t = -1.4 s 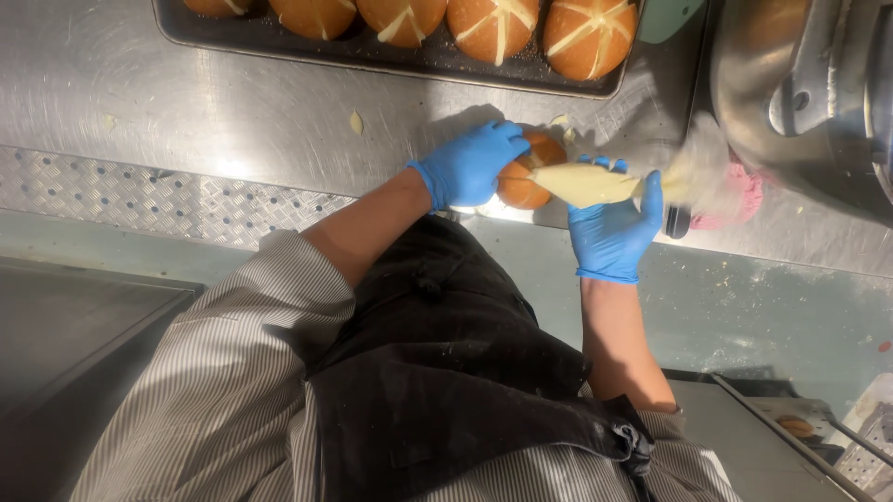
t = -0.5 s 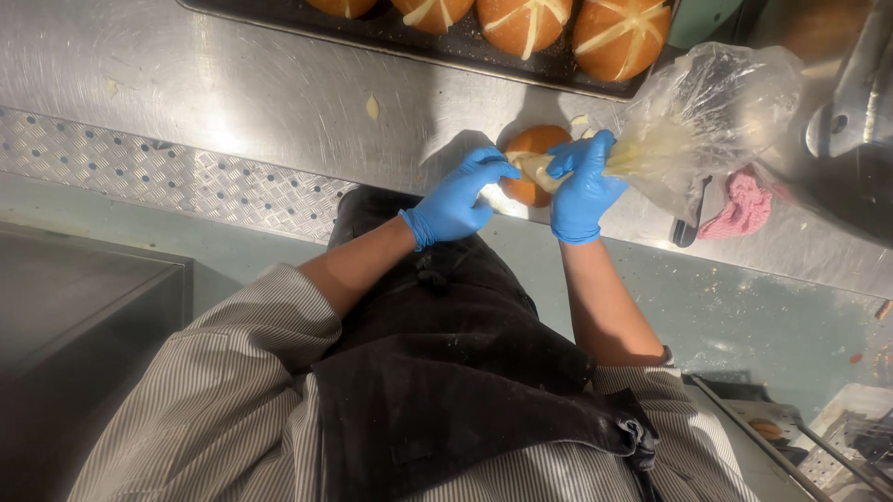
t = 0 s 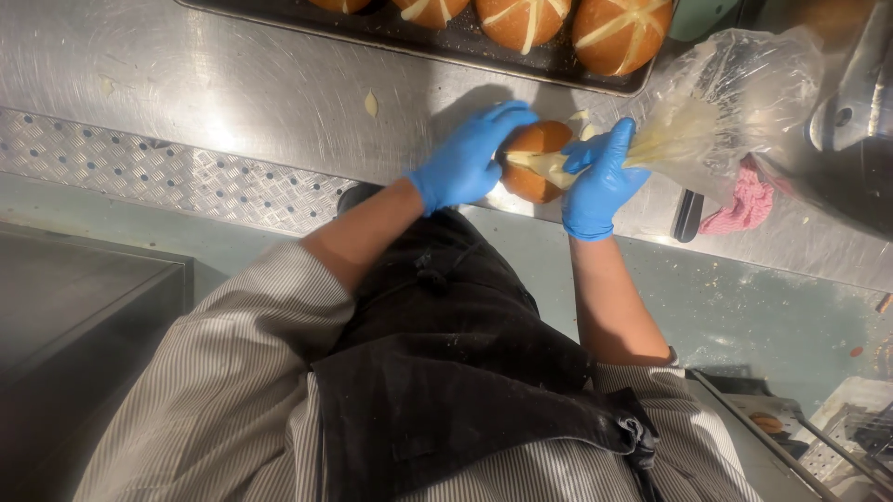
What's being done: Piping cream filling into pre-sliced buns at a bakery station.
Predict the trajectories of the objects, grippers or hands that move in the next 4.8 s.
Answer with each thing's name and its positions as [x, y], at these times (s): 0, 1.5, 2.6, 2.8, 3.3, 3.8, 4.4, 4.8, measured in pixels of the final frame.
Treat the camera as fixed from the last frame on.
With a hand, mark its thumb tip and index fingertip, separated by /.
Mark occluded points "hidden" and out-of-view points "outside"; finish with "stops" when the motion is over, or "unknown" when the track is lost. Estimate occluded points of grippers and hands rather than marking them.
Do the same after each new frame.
clear piping bag of cream: [649, 144] [655, 166] [648, 300] [617, 287] [562, 324] [562, 320] [547, 295] [548, 181]
round scored golden bun: [539, 160] [538, 173] [520, 130] outside outside outside outside outside
left hand: [489, 159]/[527, 113] [489, 176]/[508, 147] [490, 115]/[514, 110] outside outside outside outside outside
right hand: [624, 125]/[600, 149] [619, 146]/[597, 167] [681, 294]/[636, 296] [648, 291]/[608, 296] [605, 328]/[566, 320] [599, 325]/[565, 324] [580, 287]/[550, 289] [577, 179]/[566, 161]

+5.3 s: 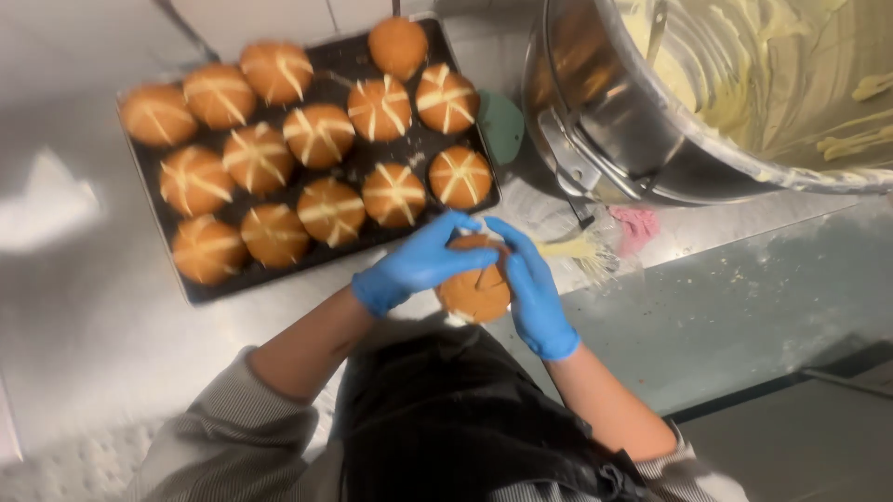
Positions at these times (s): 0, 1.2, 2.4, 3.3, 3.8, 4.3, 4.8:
clear piping bag of cream: [579, 251] [579, 251] [560, 243] [519, 238] [521, 234] [527, 231] [529, 231]
round scored golden bun: [474, 279] [519, 290] [448, 279] [460, 285] [465, 281] [459, 285] [467, 282]
left hand: [481, 255]/[478, 232] [491, 283]/[483, 265] [455, 308]/[441, 288] [466, 325]/[460, 302] [468, 325]/[462, 307] [441, 296]/[447, 261] [452, 322]/[460, 293]
right hand: [510, 257]/[493, 227] [561, 253]/[518, 245] [581, 222]/[558, 227] [493, 245]/[486, 273] [483, 245]/[482, 257] [498, 233]/[495, 253] [499, 238]/[494, 254]

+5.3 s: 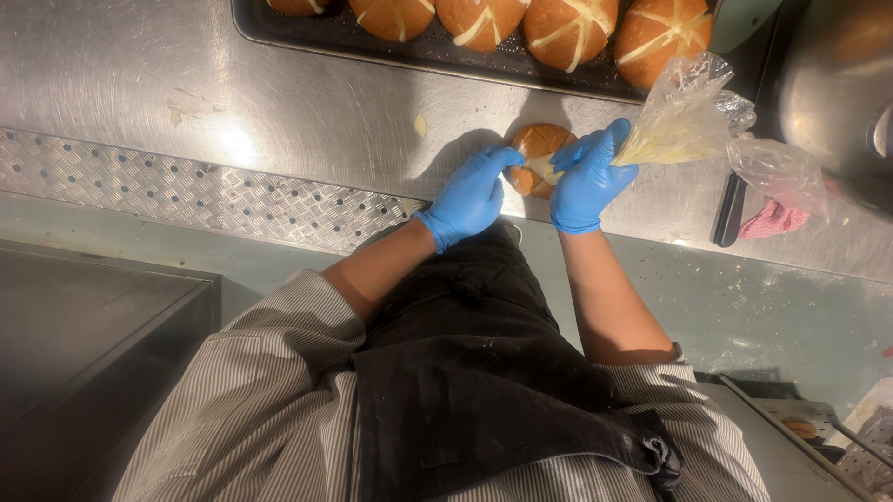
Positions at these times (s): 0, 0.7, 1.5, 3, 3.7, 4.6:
clear piping bag of cream: [652, 139] [697, 150] [679, 142] [658, 124] [656, 137] [666, 164]
left hand: [495, 181]/[517, 158] [514, 164]/[544, 151] [486, 184]/[511, 142] [486, 195]/[505, 151] [505, 191]/[524, 155] [555, 207]/[571, 115]
right hand: [616, 125]/[592, 146] [686, 132]/[645, 158] [659, 128]/[618, 158] [623, 119]/[590, 151] [611, 129]/[591, 144] [606, 142]/[599, 146]

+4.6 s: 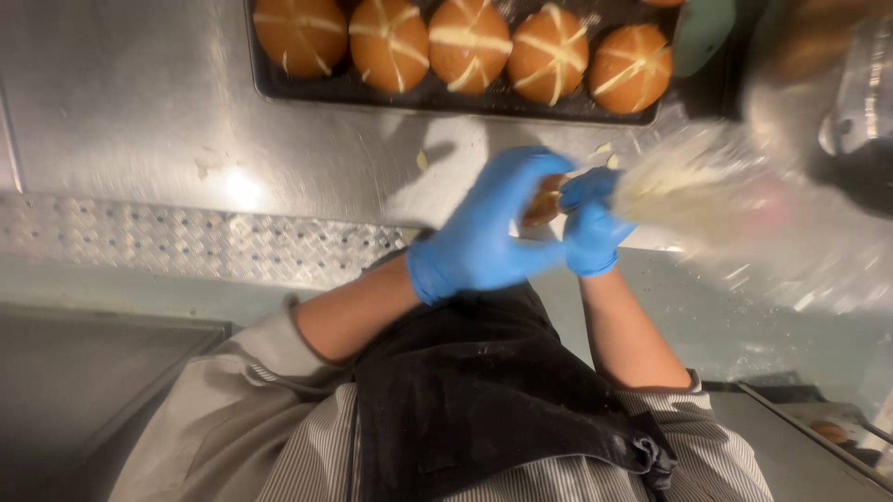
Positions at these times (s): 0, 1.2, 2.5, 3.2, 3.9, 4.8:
clear piping bag of cream: [663, 191] [615, 276] [688, 211] [648, 189] [641, 175] [670, 202]
round scored golden bun: [544, 199] [544, 199] [545, 207] [549, 200] [550, 201] [523, 199]
left hand: [572, 240]/[576, 164] [710, 425]/[702, 406] [500, 231]/[523, 203] [526, 222]/[527, 196] [521, 230]/[521, 205] [623, 230]/[626, 122]
right hand: [606, 177]/[600, 181] [639, 227]/[579, 190] [720, 185]/[681, 211] [618, 164]/[588, 196] [604, 153]/[588, 184] [642, 184]/[578, 184]

